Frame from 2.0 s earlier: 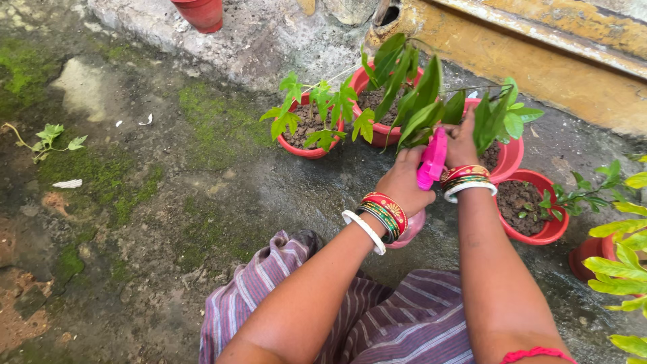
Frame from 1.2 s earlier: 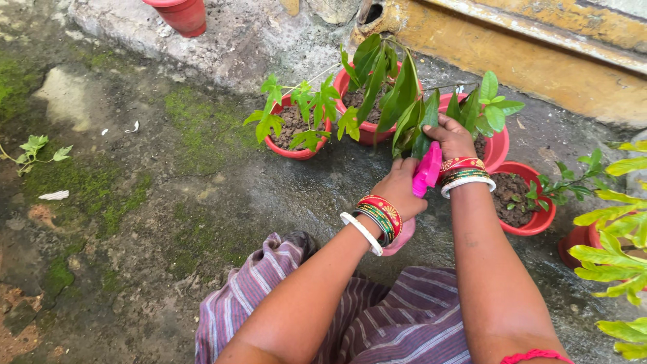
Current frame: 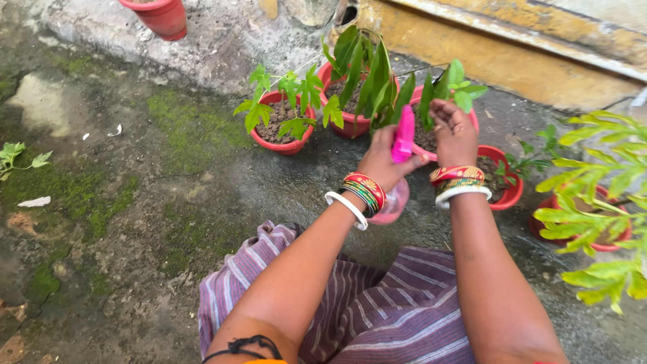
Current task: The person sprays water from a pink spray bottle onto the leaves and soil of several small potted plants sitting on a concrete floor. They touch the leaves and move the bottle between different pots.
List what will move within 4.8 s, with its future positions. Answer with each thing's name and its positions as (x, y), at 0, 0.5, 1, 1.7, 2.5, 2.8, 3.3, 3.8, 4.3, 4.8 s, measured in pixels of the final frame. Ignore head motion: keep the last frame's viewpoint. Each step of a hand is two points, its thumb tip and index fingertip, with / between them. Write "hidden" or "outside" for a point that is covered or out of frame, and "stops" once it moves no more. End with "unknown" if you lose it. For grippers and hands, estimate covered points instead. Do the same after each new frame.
pink spray bottle: (396, 168) (406, 177) (419, 180) stops
left hand: (427, 161)/(398, 125) (431, 169)/(407, 130) (382, 150)/(374, 115) (370, 104)/(370, 101) (397, 114)/(368, 83) (381, 106)/(380, 104) (386, 109)/(371, 90) (377, 105)/(372, 93) (372, 107)/(363, 84) (366, 120)/(373, 93)
right hand: (437, 125)/(435, 103) (390, 181)/(419, 131) (406, 184)/(415, 134) (407, 182)/(402, 150) (408, 177)/(407, 141) (409, 177)/(407, 140) (410, 179)/(406, 149) (409, 181)/(405, 151) (412, 179)/(408, 153) (406, 178)/(403, 148)

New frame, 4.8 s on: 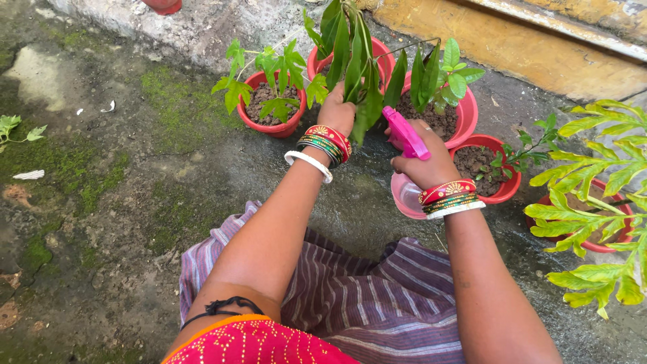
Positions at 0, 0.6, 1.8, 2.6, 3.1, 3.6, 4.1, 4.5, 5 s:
pink spray bottle: (408, 164) (406, 162) (409, 161) (406, 160) (403, 159) (408, 158) (410, 157) (404, 157) (390, 153)
left hand: (356, 104)/(364, 76) (351, 99)/(351, 76) (368, 93)/(359, 74) (366, 95)/(363, 74) (367, 95)/(369, 83) (355, 76)/(366, 71) (369, 95)/(360, 65) (335, 71)/(296, 54) (347, 85)/(339, 66)
right hand: (393, 165)/(391, 133) (391, 164)/(387, 132) (390, 161)/(389, 129) (389, 160)/(388, 131) (386, 160)/(385, 129) (392, 159)/(391, 125) (394, 156)/(394, 121) (387, 156)/(384, 125) (373, 153)/(370, 124)

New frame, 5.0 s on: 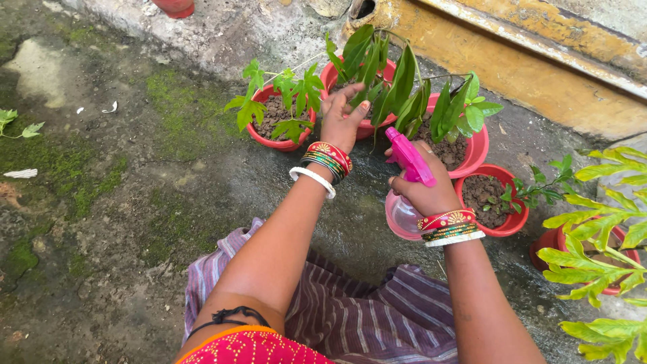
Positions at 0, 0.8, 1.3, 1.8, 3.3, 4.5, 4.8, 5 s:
pink spray bottle: (408, 185) (399, 182) (398, 182) (396, 186) (365, 178) stops
left hand: (365, 109)/(359, 89) (364, 113)/(360, 95) (353, 110)/(352, 92) (353, 114)/(355, 85) (323, 113)/(281, 98) (304, 99)/(291, 92) (264, 97)/(233, 93) (270, 102)/(245, 94)
right hand: (391, 183)/(389, 154) (381, 183)/(379, 150) (383, 179)/(382, 151) (380, 183)/(380, 156) (350, 177)/(346, 151) (354, 174)/(349, 149) (347, 176)/(342, 151) (348, 178)/(344, 153)

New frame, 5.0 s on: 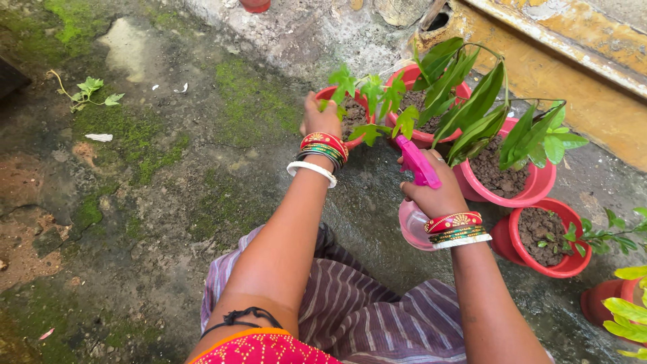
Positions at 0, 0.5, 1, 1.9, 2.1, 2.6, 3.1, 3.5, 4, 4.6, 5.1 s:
pink spray bottle: (420, 192) (418, 196) (419, 195) (422, 193) (423, 195) (423, 198) (422, 201) (423, 202) (426, 199) (425, 201) (425, 204)
left hand: (333, 101)/(309, 90) (353, 121)/(355, 117) (312, 88)/(337, 94) (380, 118)/(378, 104) (380, 120)/(368, 101) (362, 131)/(368, 118) (367, 120)/(370, 102) (356, 116)/(325, 91) (359, 130)/(354, 123) (371, 135)/(366, 127) (371, 128)/(371, 124)
right hand: (404, 187)/(403, 161) (402, 191)/(400, 165) (402, 191)/(401, 165) (406, 188)/(406, 159) (406, 188)/(408, 164) (406, 191)/(407, 165) (407, 194)/(406, 174) (406, 193)/(407, 171) (408, 190)/(409, 168) (408, 193)/(408, 171) (410, 196)/(409, 177)

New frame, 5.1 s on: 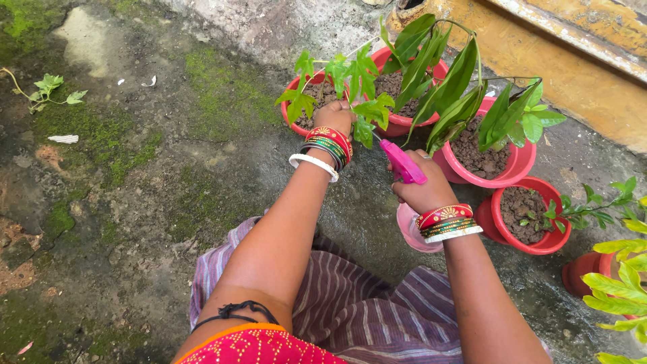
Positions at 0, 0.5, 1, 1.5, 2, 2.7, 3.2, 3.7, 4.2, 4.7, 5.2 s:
left hand: (353, 117)/(353, 112) (349, 112)/(347, 104) (360, 106)/(347, 106) (380, 126)/(366, 113) (361, 114)/(351, 104) (356, 110)/(333, 100) (399, 102)/(382, 68) (389, 89)/(374, 63) (353, 98)/(360, 102) (363, 99)/(353, 95) (363, 106)/(348, 89)
right hand: (396, 186)/(394, 166) (400, 183)/(399, 162) (403, 183)/(404, 160) (398, 186)/(400, 164) (397, 188)/(395, 168) (396, 184)/(398, 164) (395, 181)/(398, 155) (393, 182)/(395, 156) (393, 180)/(394, 152) (392, 181)/(394, 157) (398, 180)/(400, 155)

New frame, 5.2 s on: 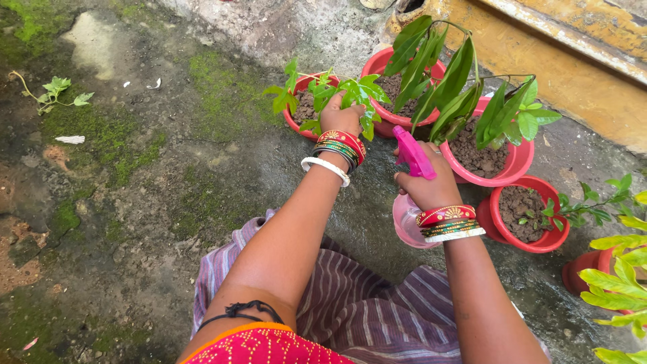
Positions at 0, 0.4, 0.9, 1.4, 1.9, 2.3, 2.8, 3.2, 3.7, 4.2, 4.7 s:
pink spray bottle: (414, 186) (418, 189) (433, 195) (429, 188) (425, 192) (434, 195) (444, 194) (441, 196) (446, 196) (460, 198) (461, 200)
left hand: (363, 106)/(348, 89) (373, 106)/(343, 75) (408, 121)/(412, 91) (406, 113)/(396, 98) (397, 117)/(394, 88) (394, 119)/(397, 86) (412, 106)/(411, 104) (414, 108)/(414, 105) (411, 117)/(390, 89) (437, 128)/(437, 103) (430, 118)/(420, 115)
right hand: (397, 178)/(399, 153) (403, 179)/(407, 154) (418, 185)/(420, 157) (414, 177)/(419, 152) (412, 179)/(415, 158) (421, 184)/(426, 164) (430, 182)/(433, 159) (423, 184)/(428, 159) (434, 181)/(438, 159) (445, 184)/(451, 159) (445, 185)/(448, 163)

